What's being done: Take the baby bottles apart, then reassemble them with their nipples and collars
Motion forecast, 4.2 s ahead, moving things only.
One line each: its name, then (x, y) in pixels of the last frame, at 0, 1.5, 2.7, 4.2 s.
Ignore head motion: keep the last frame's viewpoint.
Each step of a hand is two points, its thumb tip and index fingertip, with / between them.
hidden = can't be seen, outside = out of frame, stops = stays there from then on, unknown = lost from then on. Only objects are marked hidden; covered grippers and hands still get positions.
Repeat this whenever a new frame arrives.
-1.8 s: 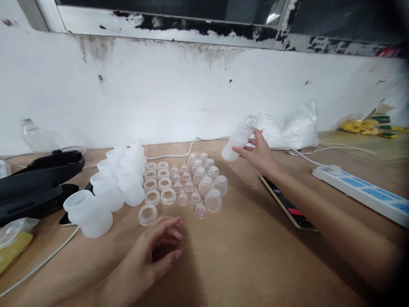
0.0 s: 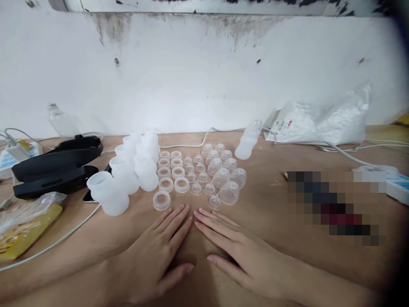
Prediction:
translucent collar ring: (162, 200) (173, 211) (177, 202) (188, 207)
clear silicone nipple: (215, 201) (213, 203) (204, 188) (188, 207)
left hand: (190, 267)/(198, 218) (174, 223)/(180, 212) (178, 212)/(174, 196) (189, 215)/(187, 202)

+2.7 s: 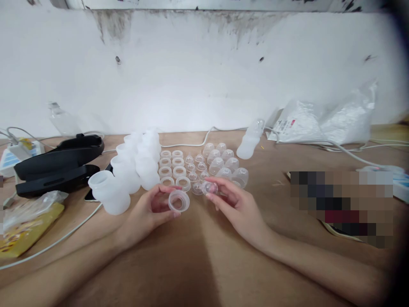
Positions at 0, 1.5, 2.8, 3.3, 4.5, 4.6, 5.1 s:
translucent collar ring: (179, 201) (189, 206) (191, 201) (192, 210) (190, 198) stops
clear silicone nipple: (206, 188) (190, 206) (190, 206) (193, 211) (191, 204) (191, 206) (192, 202)
left hand: (179, 211)/(175, 196) (191, 215)/(188, 202) (191, 200)/(192, 201) (192, 204)/(189, 211) (189, 203)/(185, 197) (190, 204)/(186, 199) (189, 200)/(187, 196)
right hand: (209, 195)/(204, 183) (191, 202)/(190, 200) (189, 205)/(189, 197) (192, 202)/(191, 206) (193, 201)/(194, 195) (193, 201)/(194, 197) (196, 196)/(194, 193)

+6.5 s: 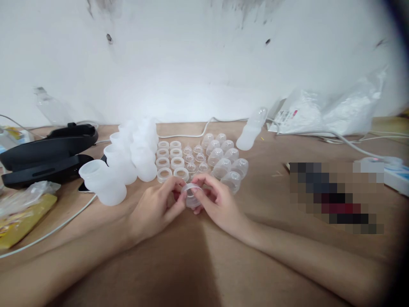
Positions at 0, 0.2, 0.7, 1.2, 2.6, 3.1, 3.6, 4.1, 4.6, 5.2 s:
white baby bottle body: (104, 182) (104, 182) (104, 182) (104, 182) (175, 202) (181, 197) (180, 197) (181, 194) (180, 193) (181, 200)
translucent collar ring: (192, 195) (192, 197) (191, 191) (204, 198) (205, 193) (207, 195) (208, 195) (210, 193) (210, 191) (211, 197)
clear silicone nipple: (192, 198) (192, 200) (192, 190) (211, 193) (217, 191) (218, 194) (219, 194) (222, 193) (222, 191) (222, 197)
left hand: (184, 195)/(186, 190) (184, 199)/(189, 193) (184, 195)/(189, 187) (115, 190)/(69, 149) (172, 194)/(179, 185) (168, 211)/(185, 196) (164, 209)/(177, 190) (167, 206)/(170, 178) (168, 209)/(172, 176) (161, 209)/(176, 194)
right hand: (191, 189)/(192, 186) (189, 193)/(190, 189) (191, 193)/(193, 172) (206, 211)/(197, 180) (207, 206)/(204, 181) (203, 206)/(200, 184) (204, 206)/(202, 184) (206, 207)/(205, 182) (206, 205)/(203, 180) (207, 207)/(201, 185)

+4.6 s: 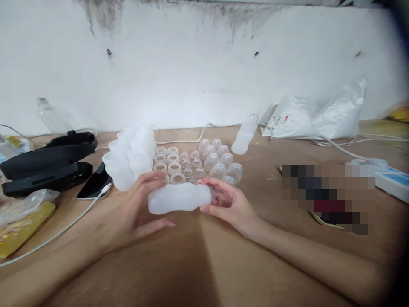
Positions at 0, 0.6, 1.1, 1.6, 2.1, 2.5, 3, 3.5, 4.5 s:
white baby bottle body: (176, 198) (178, 205) (168, 196) (164, 189) (164, 189) (170, 196) (173, 203) (175, 204) (259, 150)
translucent collar ring: (204, 195) (205, 201) (195, 184) (187, 173) (187, 174) (195, 185) (199, 192) (200, 194) (270, 134)
clear silicone nipple: (216, 195) (216, 201) (206, 179) (197, 166) (197, 168) (207, 182) (210, 188) (211, 188) hidden
clear dome cap: (228, 181) (228, 181) (225, 185) (224, 171) (213, 178) (212, 184) (211, 188) (211, 188) (274, 128)
left hand: (165, 214)/(168, 182) (158, 214)/(172, 199) (165, 208)/(159, 188) (158, 185)/(165, 183) (157, 184)/(168, 182) (163, 193)/(168, 185) (170, 201)/(171, 191) (173, 203)/(174, 194) (174, 204)/(171, 188)
right hand: (201, 209)/(199, 185) (202, 211)/(196, 190) (218, 190)/(220, 160) (227, 172)/(224, 162) (223, 173)/(214, 170) (213, 190)/(214, 173) (209, 198)/(204, 176) (207, 200)/(203, 180) (255, 146)/(270, 134)

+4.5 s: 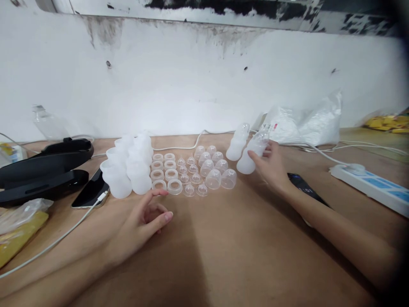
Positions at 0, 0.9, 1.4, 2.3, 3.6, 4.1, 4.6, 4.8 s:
translucent collar ring: (174, 186) (174, 186) (174, 186) (174, 186) hidden (180, 202) stops
clear silicone nipple: (201, 189) (201, 189) (201, 189) (201, 189) (196, 202) (191, 197) (181, 205) (181, 203)
left hand: (171, 211)/(168, 195) (174, 220)/(174, 198) (170, 252)/(181, 203) (172, 238)/(176, 195) unknown
right hand: (247, 153)/(260, 142) (254, 149)/(276, 123) (199, 235)/(183, 208) (200, 225)/(188, 208) (202, 211)/(192, 200) (197, 204)/(186, 198) (195, 221)/(178, 212) (194, 205)/(186, 191)

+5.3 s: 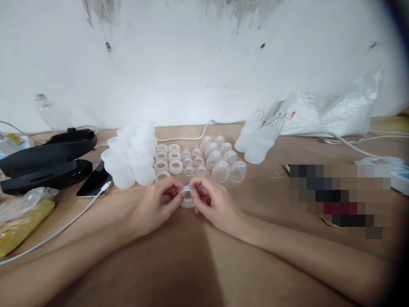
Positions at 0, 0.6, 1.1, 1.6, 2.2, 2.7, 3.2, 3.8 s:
translucent collar ring: (187, 197) (186, 191) (186, 193) (187, 195) (188, 200) (187, 196) (188, 190) (198, 185)
clear silicone nipple: (187, 199) (186, 196) (187, 199) (188, 200) (188, 202) (186, 197) (194, 184) (205, 181)
white baby bottle body: (142, 167) (142, 167) (142, 167) (142, 167) (142, 167) (142, 167) (142, 167) (168, 189)
left hand: (186, 194)/(187, 196) (184, 196)/(184, 190) (185, 196)/(183, 192) (185, 196)/(183, 193) (186, 194)/(185, 197) (179, 193)/(185, 191) (160, 166)/(150, 141) (176, 189)/(165, 161)
right hand: (193, 194)/(191, 193) (192, 196)/(191, 189) (193, 196)/(192, 193) (191, 197)/(192, 192) (192, 195)/(193, 196) (188, 197)/(190, 191) (190, 197)/(193, 173) (201, 190)/(201, 169)

